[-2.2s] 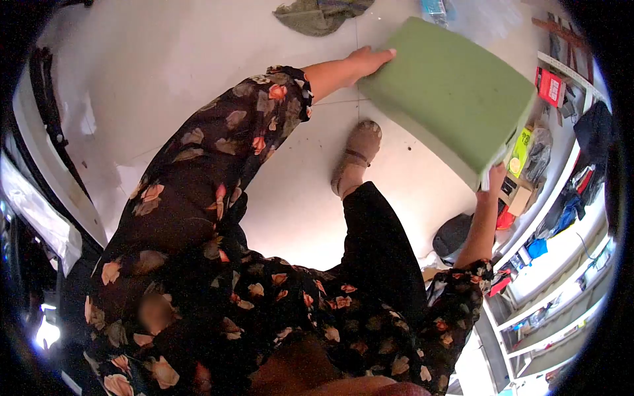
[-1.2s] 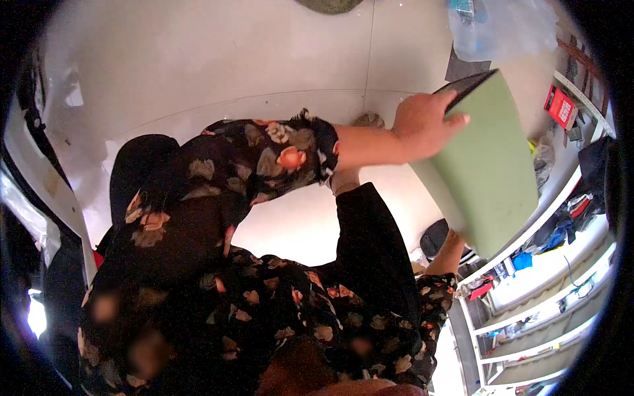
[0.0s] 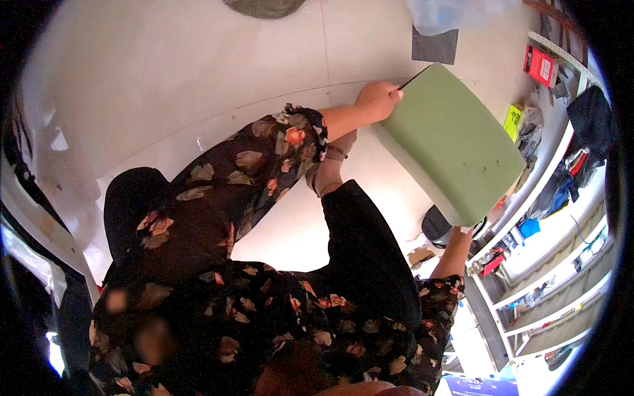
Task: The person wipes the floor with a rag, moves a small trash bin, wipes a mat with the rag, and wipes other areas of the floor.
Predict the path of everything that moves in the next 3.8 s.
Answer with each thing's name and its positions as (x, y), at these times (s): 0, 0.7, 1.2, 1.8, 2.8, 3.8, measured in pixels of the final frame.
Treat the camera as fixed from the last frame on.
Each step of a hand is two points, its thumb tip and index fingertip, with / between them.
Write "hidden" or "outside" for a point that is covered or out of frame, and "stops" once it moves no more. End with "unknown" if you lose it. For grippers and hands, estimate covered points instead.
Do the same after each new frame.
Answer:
green plastic trash bin: (451, 142) (441, 154) (452, 166) stops
olive green rag: (263, 7) (263, 7) outside (249, 19) outside outside
clear plastic pack with water bottle: (456, 13) (456, 13) (456, 13) outside (504, 46) (508, 40)
black mat with zigzag edge and printed text: (434, 46) (434, 46) (434, 46) (434, 46) (434, 46) (449, 17)
left hand: (404, 94)/(399, 91) outside (273, 3)/outside (239, 49)/(239, 22) (205, 30)/(198, 8) (198, 26)/(188, 8)
right hand: (472, 185)/(469, 181) (470, 197)/(473, 196) (515, 165)/(539, 168) (450, 1)/(510, 18) (509, 58)/(519, 69) (473, 73)/(471, 68)

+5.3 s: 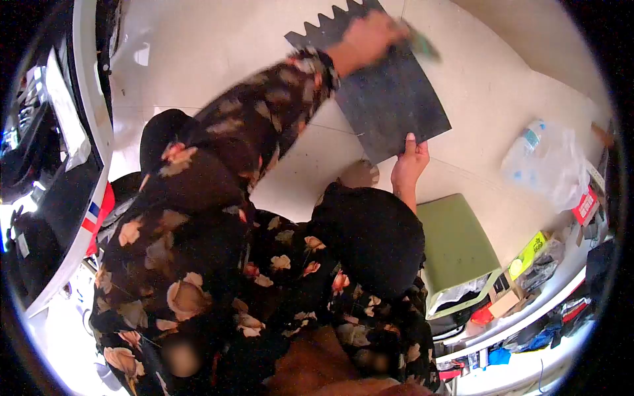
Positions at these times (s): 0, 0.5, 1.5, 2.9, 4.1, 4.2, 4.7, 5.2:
olive green rag: (414, 40) (406, 96) (337, 29) (488, 68) (397, 80) (398, 87) (402, 65) (153, 90)
black mat with zigzag edge and printed text: (381, 89) (370, 73) (409, 69) (421, 44) outside outside outside (64, 57)
left hand: (384, 40)/(404, 32) (374, 99)/(394, 95) (334, 33)/(347, 20) (367, 35)/(353, 12) outside outside outside (182, 74)/(191, 66)
right hand: (410, 136)/(410, 128) (417, 127)/(419, 119) (434, 123)/(444, 126) (458, 69)/(472, 57) (432, 87)/(439, 67) (436, 88)/(443, 68) (456, 47)/(454, 23) (297, 4)/outside

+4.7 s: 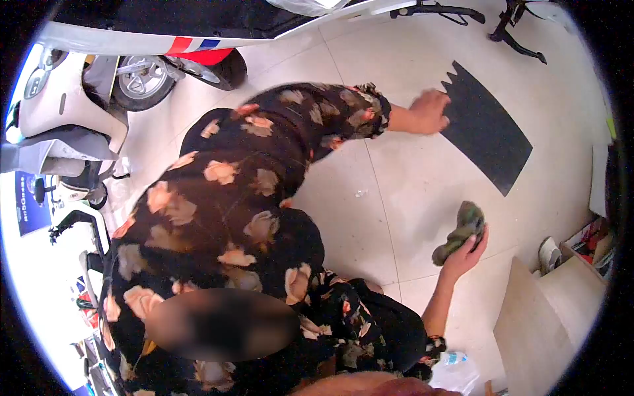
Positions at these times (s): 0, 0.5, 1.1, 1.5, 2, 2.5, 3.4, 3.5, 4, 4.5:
olive green rag: (461, 232) (354, 80) (336, 48) (397, 138) (373, 56) (373, 29) (396, 167) stops
black mat with zigzag edge and printed text: (487, 129) (484, 130) (484, 130) (484, 130) (488, 119) (483, 125) (471, 135) (471, 130) (424, 88) (418, 114)
left hand: (448, 124)/(445, 103) (346, 77)/(353, 79) (350, 70)/(356, 58) (379, 141)/(398, 138) (374, 82)/(384, 66) (393, 24)/(396, 19) (416, 157)/(428, 152) (419, 115)/(422, 110) (386, 77)/(387, 78) (384, 134)/(408, 136)
right hand: (474, 236)/(484, 225) (446, 147)/(456, 128) (482, 194)/(506, 179) (481, 188)/(503, 171) (501, 168)/(504, 170) (479, 167)/(484, 165) (486, 160)/(488, 163) (487, 151)/(488, 152) (464, 101)/(463, 99) (500, 140)/(482, 134)

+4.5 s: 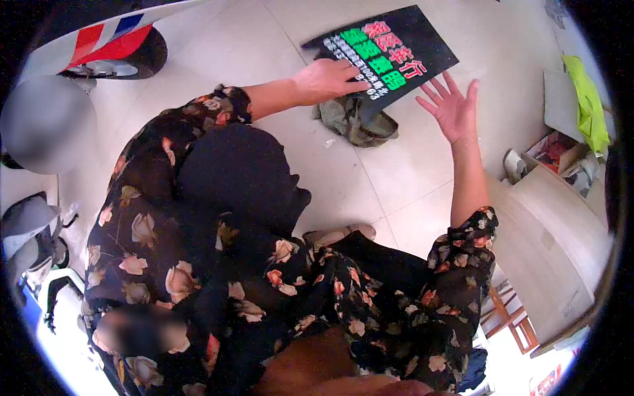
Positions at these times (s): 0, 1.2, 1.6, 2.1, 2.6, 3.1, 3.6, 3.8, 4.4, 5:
olive green rag: (357, 123) (368, 125) (429, 103) (392, 26) (432, 27) (450, 46) (310, 32) (415, 41) (433, 76) (352, 67)
black mat with zigzag edge and printed text: (386, 57) (366, 52) (354, 53) (358, 58) (350, 59) (346, 51) (340, 28) (337, 24) (288, 4) outside
left hand: (340, 86)/(368, 84) (320, 44)/(310, 20) (330, 55)/(335, 43) (327, 72)/(333, 60) (312, 78)/(318, 68) (306, 62)/(311, 53) (304, 46)/(306, 37) (301, 45)/(301, 37) (248, 14)/(248, 10) (215, 3)/(219, 2)
right hand: (470, 80)/(447, 75) (357, 133)/(363, 107) (426, 111)/(442, 91) (376, 47)/(365, 27) (435, 30)/(440, 19) (461, 57)/(471, 51) (358, 60)/(344, 36) (430, 60)/(432, 42) (445, 77)/(450, 59) (354, 66)/(360, 40)

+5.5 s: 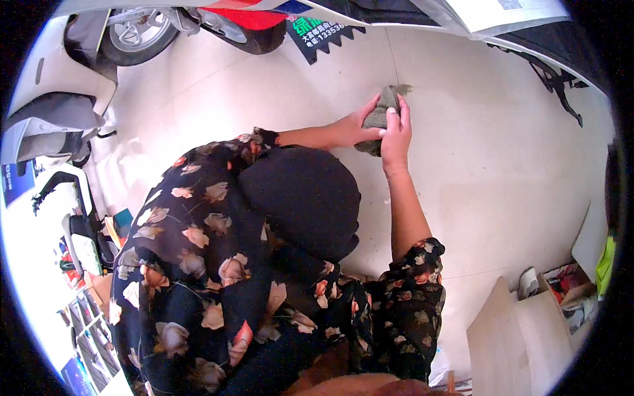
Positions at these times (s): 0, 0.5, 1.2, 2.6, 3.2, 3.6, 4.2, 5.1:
olive green rag: (381, 117) (333, 56) (373, 22) (475, 94) (442, 90) (430, 29) (448, 35) (484, 15)
left hand: (379, 125)/(376, 94) (341, 74)/(340, 47) (371, 30)/(373, 10) (453, 104)/(471, 105) (447, 89)/(467, 88) (426, 20)/(438, 8) (440, 50)/(454, 39) (482, 17)/(492, 8)
right hand: (392, 109)/(397, 96) (485, 186)/(486, 178) (456, 228)/(479, 213) (484, 251)/(497, 255) (444, 210)/(466, 220) (446, 229)/(459, 232) (517, 388)/(528, 389) outside

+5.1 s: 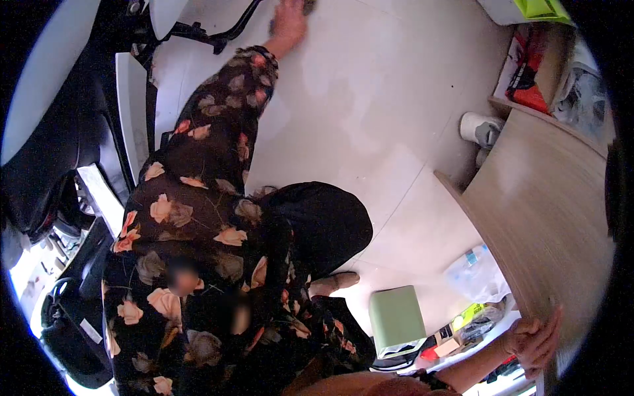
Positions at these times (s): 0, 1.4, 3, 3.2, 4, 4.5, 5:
olive green rag: (302, 8) hidden hidden (479, 91) (414, 83) (429, 97) (421, 96)
left hand: (301, 10)/outside (430, 52)/(438, 51) unknown
right hand: (540, 320)/(562, 307) (528, 330)/(552, 320) unknown

